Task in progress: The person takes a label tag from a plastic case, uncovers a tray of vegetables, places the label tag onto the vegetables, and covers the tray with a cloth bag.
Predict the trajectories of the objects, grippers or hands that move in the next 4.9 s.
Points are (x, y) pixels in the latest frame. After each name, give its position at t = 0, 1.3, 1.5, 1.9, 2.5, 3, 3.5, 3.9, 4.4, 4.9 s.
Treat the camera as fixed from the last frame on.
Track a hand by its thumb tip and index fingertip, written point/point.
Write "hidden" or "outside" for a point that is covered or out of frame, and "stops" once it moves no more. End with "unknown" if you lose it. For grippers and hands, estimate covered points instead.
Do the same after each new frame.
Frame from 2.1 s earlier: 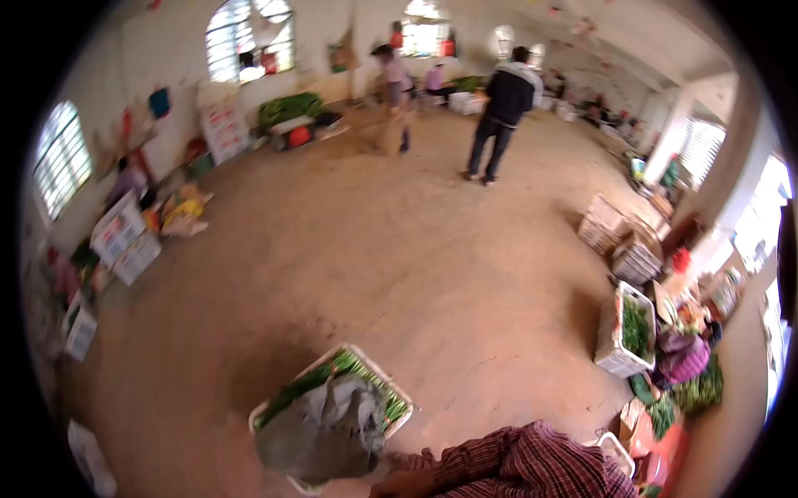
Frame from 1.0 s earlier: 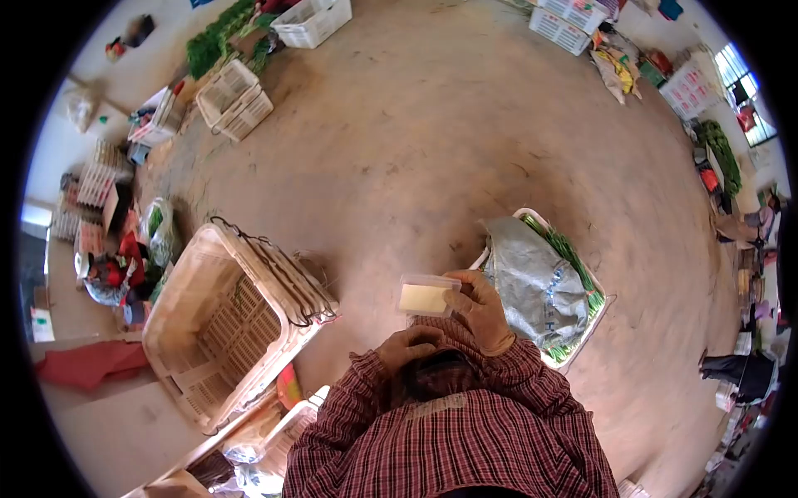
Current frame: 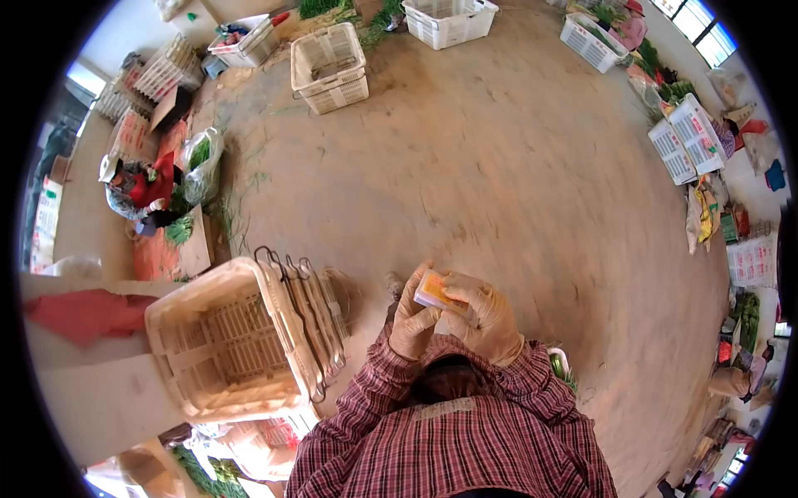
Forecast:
clear plastic hinged case: (438, 290) (416, 56) (419, 53) (409, 48) (406, 41) (401, 45) (403, 47) (399, 47) (401, 54) (401, 58)
yellow sheet of red label stickers: hidden (404, 63) (408, 61) (398, 55) (395, 48) (395, 52) (396, 54) (397, 47) (396, 56) (396, 64)
left hand: (436, 309)/(430, 260) (394, 69)/(400, 63) (403, 75)/(399, 62) (392, 60)/(392, 56) (385, 49)/(386, 50) (383, 49)/(387, 49) (383, 50)/(388, 51) (387, 49)/(390, 49) (393, 54)/(392, 53) (393, 58)/(392, 57)
right hand: (445, 309)/(449, 286) (438, 38)/(432, 34) (439, 35)/(433, 32) (410, 39)/(419, 29) (398, 49)/(405, 40) (400, 57)/(407, 46) (404, 62)/(409, 44) (409, 46)/(408, 41) (413, 43)/(411, 47) (413, 39)/(411, 51)

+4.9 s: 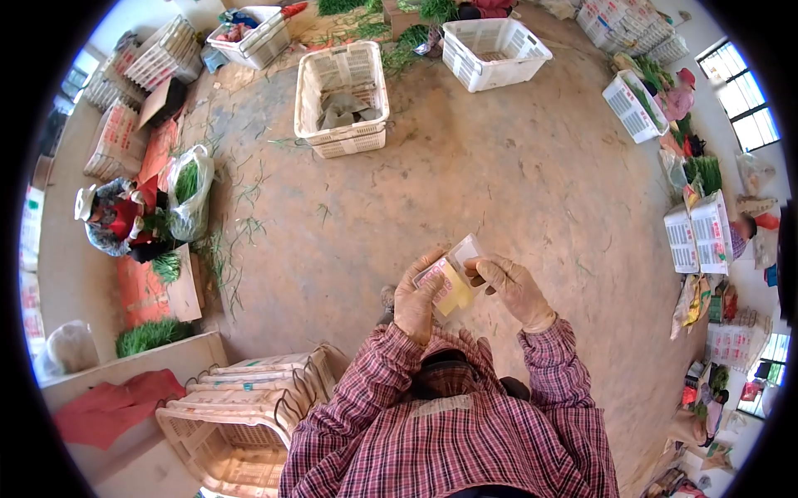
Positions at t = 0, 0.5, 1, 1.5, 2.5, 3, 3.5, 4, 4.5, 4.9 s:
clear plastic hinged case: (454, 271) (459, 278) (416, 274) (422, 279) (442, 275) (445, 274) (457, 268) (484, 274) (454, 222) (439, 223)
yellow sheet of red label stickers: (445, 284) (452, 282) (405, 285) (413, 291) (428, 286) (437, 284) (450, 278) (481, 272) (486, 189) (452, 173)
left hand: (443, 275)/(439, 254) (441, 276)/(439, 258) (399, 274)/(395, 257) (401, 277)/(401, 261) (418, 271)/(420, 253) (430, 269)/(429, 250) (443, 269)/(439, 244) (477, 261)/(477, 245) (434, 203)/(438, 186) (435, 195)/(437, 188)
right hand: (482, 268)/(470, 266) (476, 282)/(480, 260) (443, 360)/(441, 356) (417, 362)/(412, 355) (409, 357)/(408, 344) (412, 353)/(410, 338) (470, 394)/(456, 387) (498, 272)/(511, 237) (494, 172)/(491, 165) (460, 156)/(453, 152)

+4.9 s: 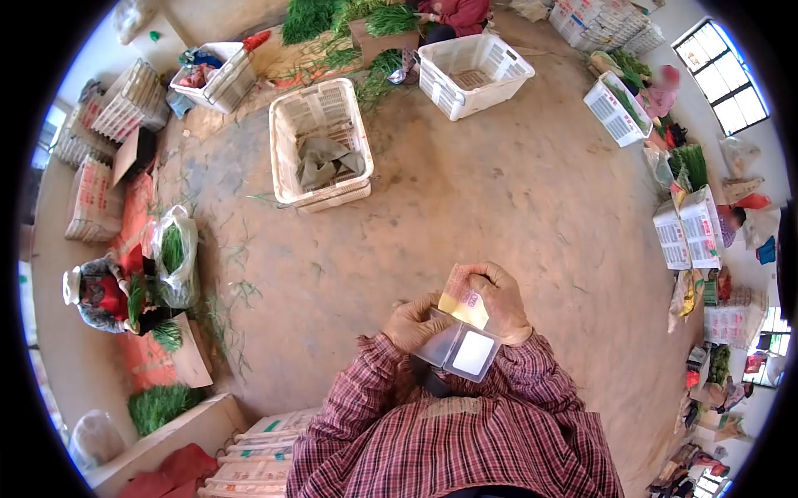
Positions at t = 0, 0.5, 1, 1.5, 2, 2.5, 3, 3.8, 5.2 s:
clear plastic hinged case: (455, 346) (462, 311) (485, 280) (473, 283) (465, 291) (470, 288) (481, 276) (496, 279) (484, 276)
yellow sheet of red label stickers: (465, 298) (451, 262) (473, 224) (469, 218) (470, 226) (468, 227) (468, 219) (463, 217) (504, 232)
left hand: (449, 320)/(450, 307) (447, 260)/(448, 271) (465, 235)/(464, 240) (453, 242)/(458, 243) (465, 235)/(466, 237) (463, 230)/(467, 235) (469, 225)/(466, 231) (483, 227)/(472, 226) (488, 220)/(485, 222)
right hand: (472, 279)/(464, 273) (466, 250)/(464, 250) (485, 209)/(480, 209) (482, 204)/(475, 207) (482, 207)/(472, 207) (482, 211)/(472, 211) (479, 213)/(472, 202) (484, 200)/(469, 194) (510, 221)/(504, 221)

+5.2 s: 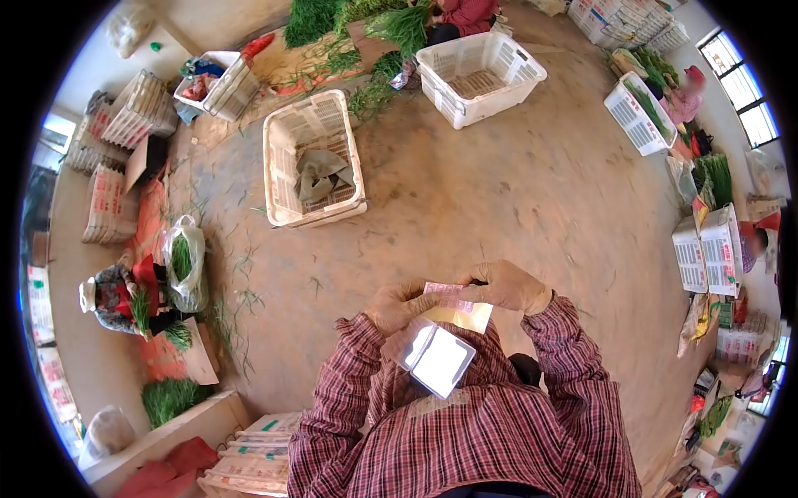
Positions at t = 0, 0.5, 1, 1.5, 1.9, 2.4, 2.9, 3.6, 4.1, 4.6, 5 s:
clear plastic hinged case: (426, 354) (437, 349) (423, 360) (437, 369) (438, 384) (439, 389) (445, 387) (435, 368) (429, 352) (425, 340) (415, 325)
yellow sheet of red label stickers: (456, 306) (461, 297) (473, 316) (474, 326) (471, 338) (476, 338) (478, 341) (475, 346) (467, 336) (455, 333) (447, 330)
left hand: (436, 295)/(439, 291) (439, 288)/(444, 284) (442, 303)/(454, 294) (456, 309)/(460, 300) (462, 333)/(472, 306) (466, 339)/(464, 326) (470, 331)/(465, 328) (461, 313)/(458, 314) (450, 309)/(448, 304) (448, 301)/(447, 298) (441, 297)/(438, 296)
right hand: (463, 296)/(463, 289) (480, 292)/(474, 281) (498, 315)/(491, 306) (501, 343)/(490, 322) (478, 339)/(474, 321) (484, 334)/(482, 327) (482, 333)/(479, 323) (486, 340)/(483, 332) (496, 343)/(493, 342) (461, 326)/(463, 320) (464, 328)/(467, 324)

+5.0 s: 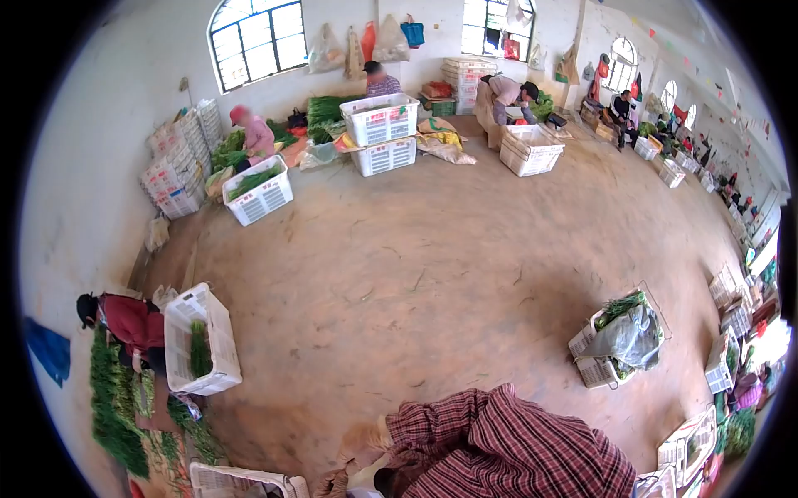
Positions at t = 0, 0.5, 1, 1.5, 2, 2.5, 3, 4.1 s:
clear plastic hinged case: (364, 494) (386, 487) (412, 477) (440, 463) (446, 470) (447, 474) (444, 472) (451, 469)
yellow sheet of red label stickers: (367, 474) (402, 481) (438, 459) (460, 431) (451, 442) stops
left hand: (341, 473)/(342, 473) (357, 486)/(359, 485) (410, 460)/(411, 461) (427, 439)/(427, 439) (433, 438)/(429, 437) (422, 445)/(421, 445) (425, 441)/(423, 441) (427, 431)/(427, 430)
right hand: (357, 467)/(357, 462) (410, 473)/(410, 466) (441, 450)/(439, 443) (459, 424)/(459, 422) (452, 433)/(451, 431) (468, 414)/(463, 412) (453, 431)/(448, 428) (447, 430)/(436, 423)

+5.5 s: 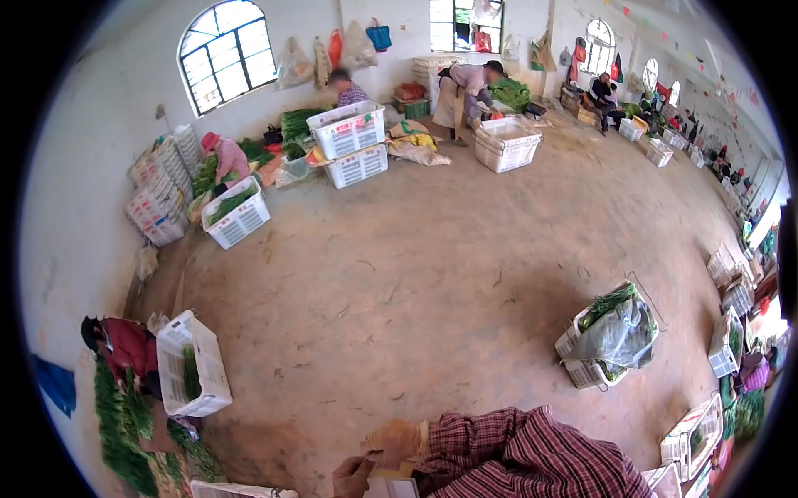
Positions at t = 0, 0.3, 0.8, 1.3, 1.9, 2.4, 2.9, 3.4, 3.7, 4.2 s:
clear plastic hinged case: (391, 488) (392, 487) (386, 487) (373, 480) (375, 479) (377, 476) (377, 477) (375, 476) (386, 469) (383, 470)
yellow sheet of red label stickers: (389, 469) (389, 467) (363, 451) (352, 447) (373, 449) (376, 450) (375, 453) (375, 451) (366, 438) (360, 443)
left hand: (367, 458)/(368, 458) (366, 455)/(367, 456) (345, 440)/(347, 441) (336, 437)/(337, 436) (348, 437)/(349, 437) (348, 437)/(348, 437) (348, 438)/(346, 437) (349, 437)/(347, 435) (345, 428)/(345, 432) (343, 431)/(347, 431)
right hand: (371, 458)/(367, 451) (370, 455)/(367, 449) (348, 433)/(345, 433) (339, 430)/(336, 425) (354, 428)/(352, 424) (354, 430)/(354, 424) (354, 431)/(353, 425) (355, 429)/(353, 424) (351, 423)/(347, 418) (349, 425)/(347, 423)

